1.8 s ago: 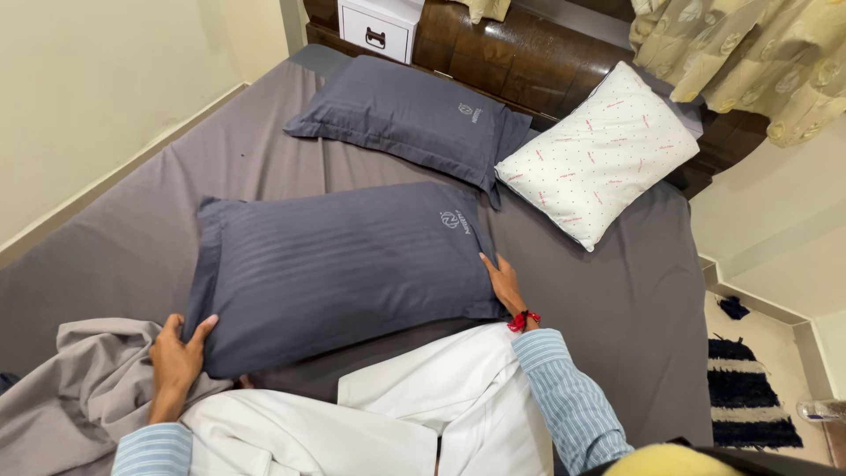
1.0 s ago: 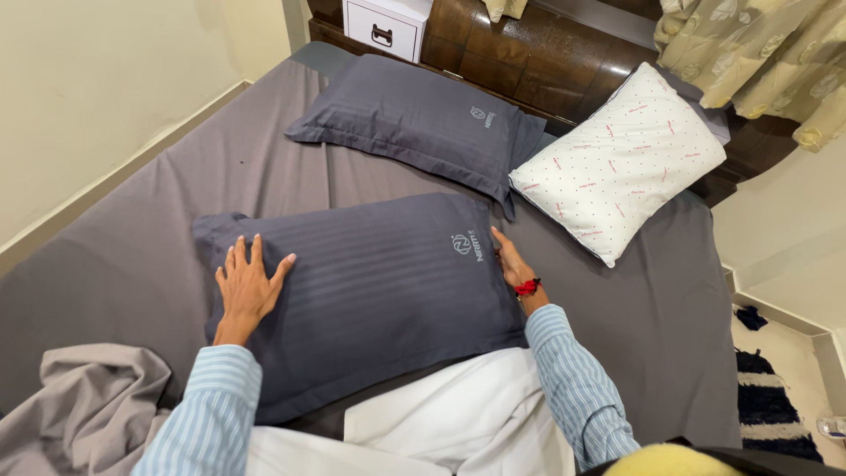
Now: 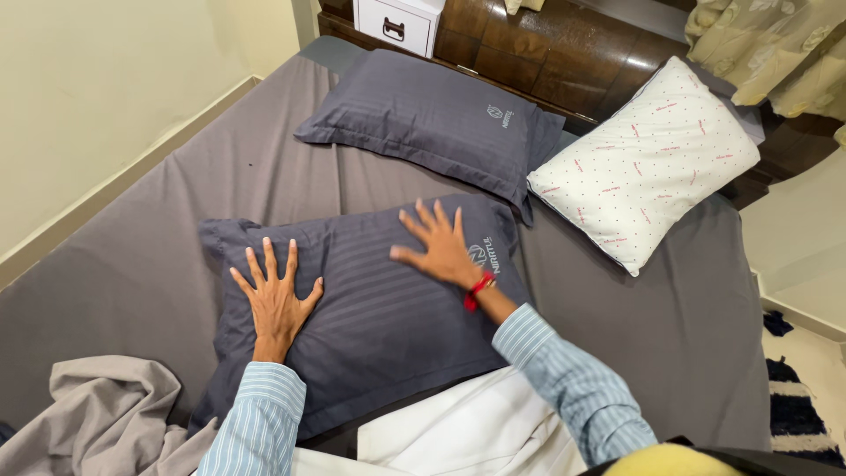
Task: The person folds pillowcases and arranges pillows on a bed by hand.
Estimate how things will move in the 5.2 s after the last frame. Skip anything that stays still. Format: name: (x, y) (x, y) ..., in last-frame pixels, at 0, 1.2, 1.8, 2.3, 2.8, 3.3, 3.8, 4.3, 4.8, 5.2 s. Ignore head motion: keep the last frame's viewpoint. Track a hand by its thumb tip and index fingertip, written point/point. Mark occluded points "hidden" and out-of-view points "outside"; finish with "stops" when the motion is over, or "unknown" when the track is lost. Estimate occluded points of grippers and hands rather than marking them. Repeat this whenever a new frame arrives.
dark blue striped pillow: (364, 311) (380, 312) (380, 312) (380, 312) (377, 317) (457, 309) (765, 340) (706, 402) stops
white dotted pillow: (645, 164) (645, 164) (645, 164) (645, 164) (645, 164) (645, 164) (645, 164) (645, 164) (648, 157) (613, 176)
left hand: (321, 280)/(292, 241) (375, 305)/(352, 251) (364, 315)/(333, 257) (344, 310)/(307, 259) (300, 328)/(235, 314) (366, 310)/(311, 283) (619, 334)/(590, 257) (492, 296)/(470, 251) (406, 289)/(404, 281) (379, 302)/(373, 287)
right hand: (398, 252)/(408, 209) (424, 289)/(439, 240) (438, 297)/(452, 247) (444, 293)/(458, 245) (474, 299)/(510, 269) (563, 282)/(592, 266) outside (625, 248)/(635, 235) (629, 227)/(647, 224) (603, 172)/(611, 161)

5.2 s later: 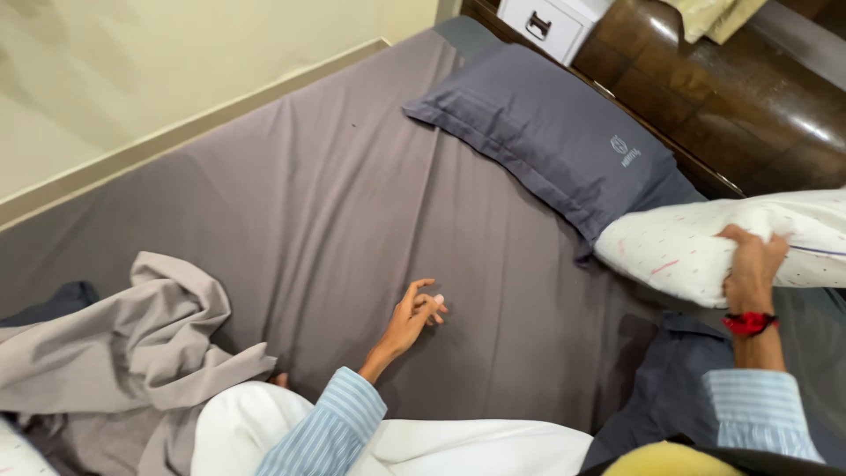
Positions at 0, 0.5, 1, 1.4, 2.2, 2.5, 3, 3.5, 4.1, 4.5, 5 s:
white dotted pillow: (734, 245) (477, 390) (477, 429) (446, 461) (430, 460) (418, 433) (418, 433) (424, 439) (425, 409) stops
left hand: (436, 300)/(434, 285) (384, 321)/(419, 317) (403, 373)/(389, 340) (386, 398)/(347, 358) (406, 356)/(394, 323) (443, 348)/(435, 302) (447, 351)/(422, 303) (398, 337)/(365, 308) (437, 329)/(433, 294) (431, 323)/(410, 289) (412, 327)/(389, 293)
right hand: (724, 237)/(738, 227) (584, 418)/(587, 387) (575, 475)/(582, 440) (505, 418)/(531, 392) (463, 371)/(477, 340) (436, 327)/(440, 294) (444, 342)/(475, 309) (479, 372)/(512, 354) (434, 322)/(438, 290) (435, 322)/(446, 292) (460, 339)/(492, 314)

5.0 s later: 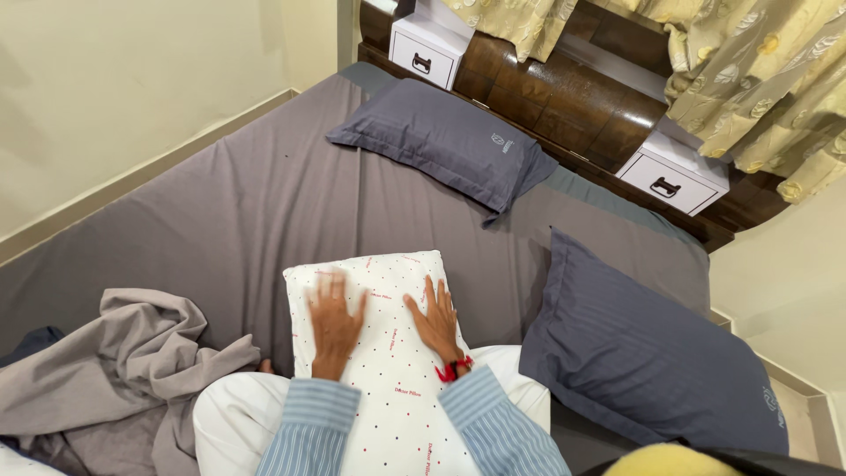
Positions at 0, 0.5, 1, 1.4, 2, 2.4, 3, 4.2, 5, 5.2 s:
left hand: (366, 293)/(341, 272) (379, 301)/(343, 279) (365, 299)/(329, 284) (409, 322)/(403, 293) (357, 337)/(338, 309) (417, 396)/(411, 354) (410, 423)/(398, 368) outside outside outside
right hand: (407, 299)/(429, 276) (423, 307)/(450, 300) (447, 310)/(464, 315) (413, 318)/(410, 293) (424, 328)/(439, 297) (409, 403)/(405, 355) (449, 401)/(446, 352) outside/(443, 458) outside/(464, 452) (532, 473)/(502, 464)

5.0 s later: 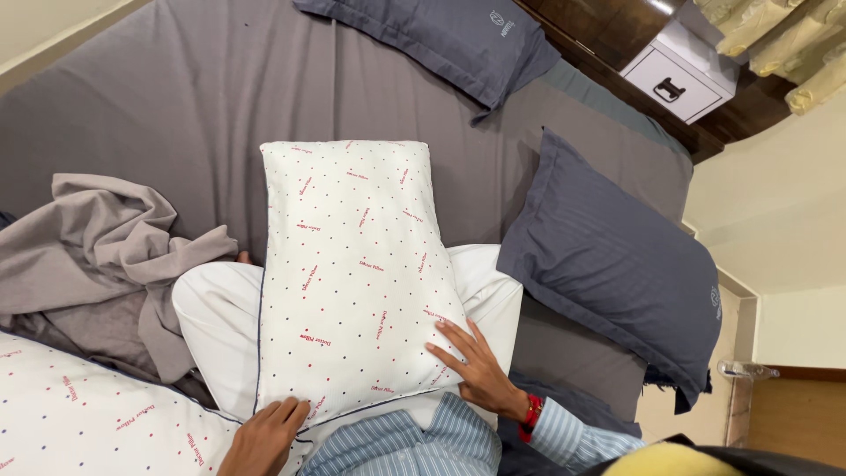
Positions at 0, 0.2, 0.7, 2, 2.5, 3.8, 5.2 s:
light grey-pink pillowcase: (106, 241) (106, 241) (106, 241) (106, 241) (106, 241) (257, 240) (237, 259)
left hand: (285, 426)/(301, 405) (281, 439)/(304, 410) (356, 286)/(345, 282) (362, 194)/(333, 155) (327, 219)/(307, 191) (318, 215)/(276, 167) (326, 235)/(313, 224)
right hand: (466, 371)/(426, 346) (487, 365)/(460, 358) (432, 294)/(420, 289) (366, 188)/(381, 152) (377, 202)/(393, 172) (349, 168)/(320, 156) (348, 227)/(332, 205)

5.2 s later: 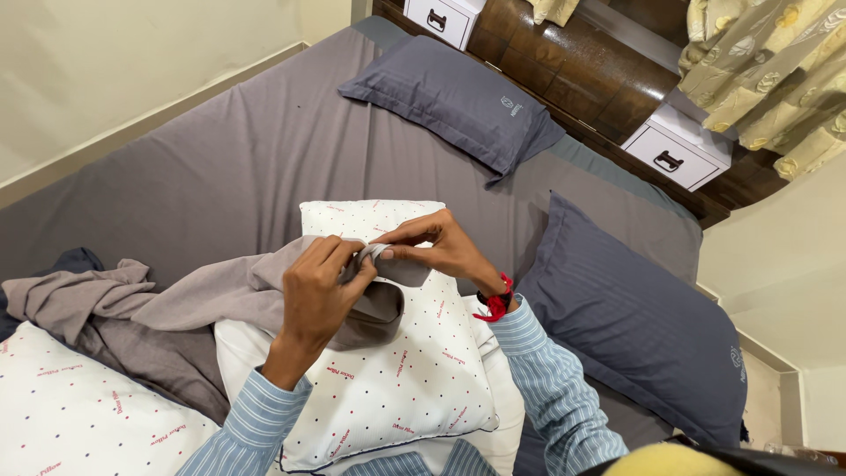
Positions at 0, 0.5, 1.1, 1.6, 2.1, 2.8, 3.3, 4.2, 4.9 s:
white dotted pillow: (390, 354) (390, 354) (390, 354) (390, 354) (390, 354) (390, 354) (390, 354) (377, 321) (385, 331)
light grey-pink pillowcase: (284, 291) (280, 293) (316, 287) (394, 243) (399, 283) (360, 345) (389, 61) (368, 150) (368, 150)
left hand: (370, 260)/(361, 251) (372, 269)/(368, 253) (317, 257)/(326, 231) (401, 253)/(398, 212) (370, 346)/(374, 317) (302, 305)/(314, 302) (286, 37)/(288, 33) (335, 238)/(303, 247) (346, 266)/(320, 273)
right hand: (387, 256)/(375, 239) (389, 269)/(380, 249) (419, 226)/(412, 212) (590, 143)/(588, 133) (566, 233)/(549, 222) (427, 304)/(414, 307) (498, 82)/(510, 64) (415, 226)/(425, 233) (426, 256)/(437, 264)

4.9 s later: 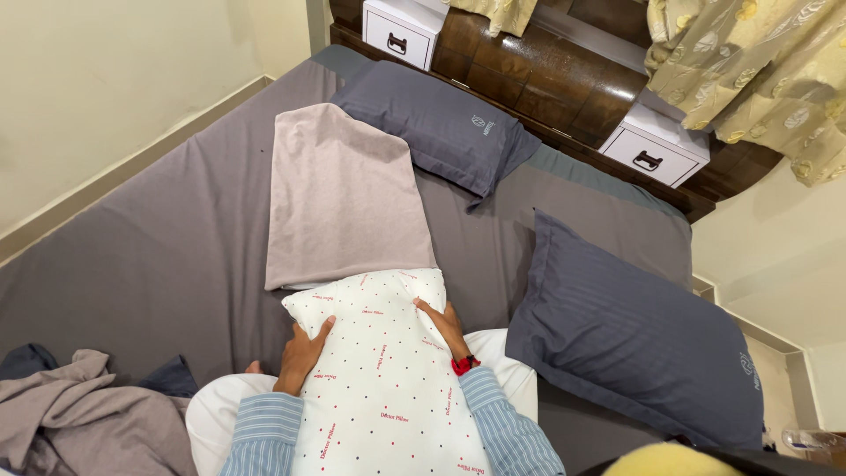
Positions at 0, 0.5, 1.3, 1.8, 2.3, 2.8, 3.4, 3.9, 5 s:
white dotted pillow: (383, 377) (384, 378) (378, 374) (374, 371) (372, 364) (377, 357) (377, 358) (380, 370) (372, 364)
light grey-pink pillowcase: (344, 201) (344, 201) (343, 187) (342, 188) (339, 183) (335, 186) (326, 186) (329, 205) (333, 186)
left hand: (332, 321)/(305, 329) (307, 302)/(299, 307) (289, 264)/(291, 266) (291, 275)/(286, 275) (312, 261)/(321, 243) (334, 249)/(330, 238) (374, 216)/(378, 212) (363, 267)/(366, 268) (383, 231)/(380, 224)
right hand: (416, 301)/(430, 305) (420, 312)/(422, 313) (422, 313)/(425, 308) (412, 302)/(416, 295) (397, 300)/(412, 286) (400, 280)/(407, 266) (377, 296)/(385, 252) (381, 306)/(407, 285) (391, 303)/(409, 275)

